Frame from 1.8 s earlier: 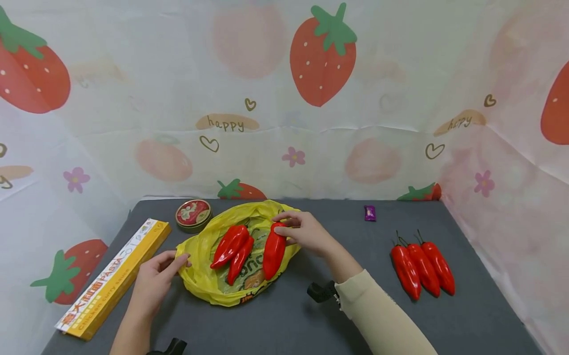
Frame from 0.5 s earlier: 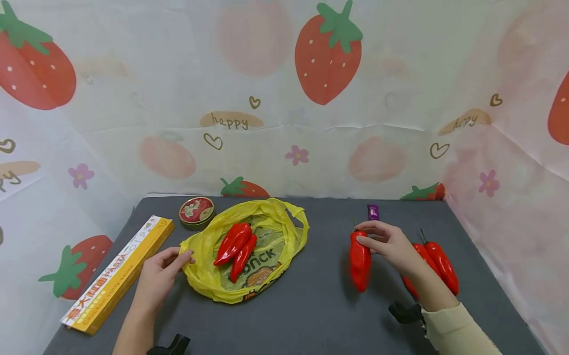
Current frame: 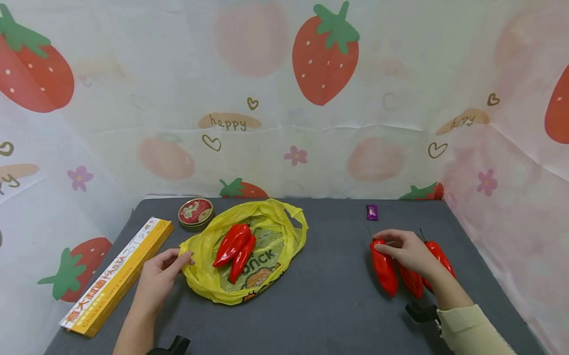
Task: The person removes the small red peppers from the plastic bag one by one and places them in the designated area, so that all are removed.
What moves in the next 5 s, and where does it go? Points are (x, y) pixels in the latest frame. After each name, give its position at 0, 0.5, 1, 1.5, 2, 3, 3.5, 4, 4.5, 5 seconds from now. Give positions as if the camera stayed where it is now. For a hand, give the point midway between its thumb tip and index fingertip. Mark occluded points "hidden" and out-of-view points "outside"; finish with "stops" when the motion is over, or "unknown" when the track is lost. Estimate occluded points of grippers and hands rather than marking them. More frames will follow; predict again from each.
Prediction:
small red pepper: (235, 246) (235, 246) (235, 246) (235, 246) (235, 246) (235, 246) (235, 246) (234, 248) (237, 237) (257, 244)
right hand: (365, 237) (370, 239) (372, 239) (369, 236) (344, 225) (265, 215) (253, 214) (242, 228) (244, 216) (257, 217)

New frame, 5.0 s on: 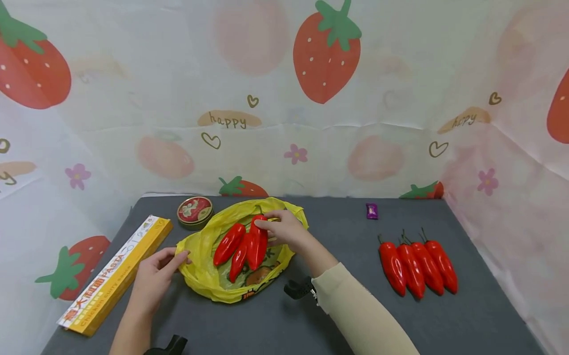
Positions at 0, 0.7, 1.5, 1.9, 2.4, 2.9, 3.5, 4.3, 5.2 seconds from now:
small red pepper: (257, 243) (292, 254) (338, 263) (362, 267) (374, 270) stops
right hand: (257, 216) (286, 226) (328, 233) (348, 237) (360, 241) (364, 239) (364, 239) (342, 228) (291, 218)

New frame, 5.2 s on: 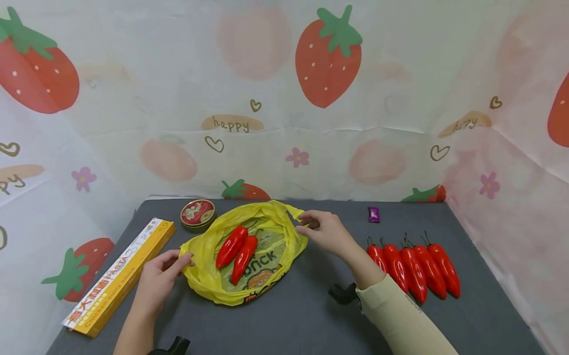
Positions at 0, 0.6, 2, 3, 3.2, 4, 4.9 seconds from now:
small red pepper: (244, 258) (244, 258) (254, 254) (328, 260) (346, 263) (362, 275) (361, 266)
right hand: (293, 221) (266, 225) (254, 226) (323, 232) (339, 234) (348, 247) (298, 223)

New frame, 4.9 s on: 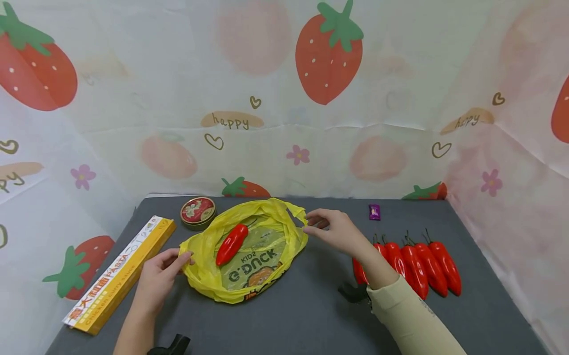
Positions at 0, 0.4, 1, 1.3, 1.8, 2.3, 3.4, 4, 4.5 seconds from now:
small red pepper: (232, 245) (232, 245) (232, 245) (231, 246) (231, 248) (240, 241) (308, 243) (346, 262) (347, 269)
right hand: (299, 222) (272, 207) (245, 211) (233, 226) (238, 238) (245, 228) (308, 216) (334, 234) (331, 238)

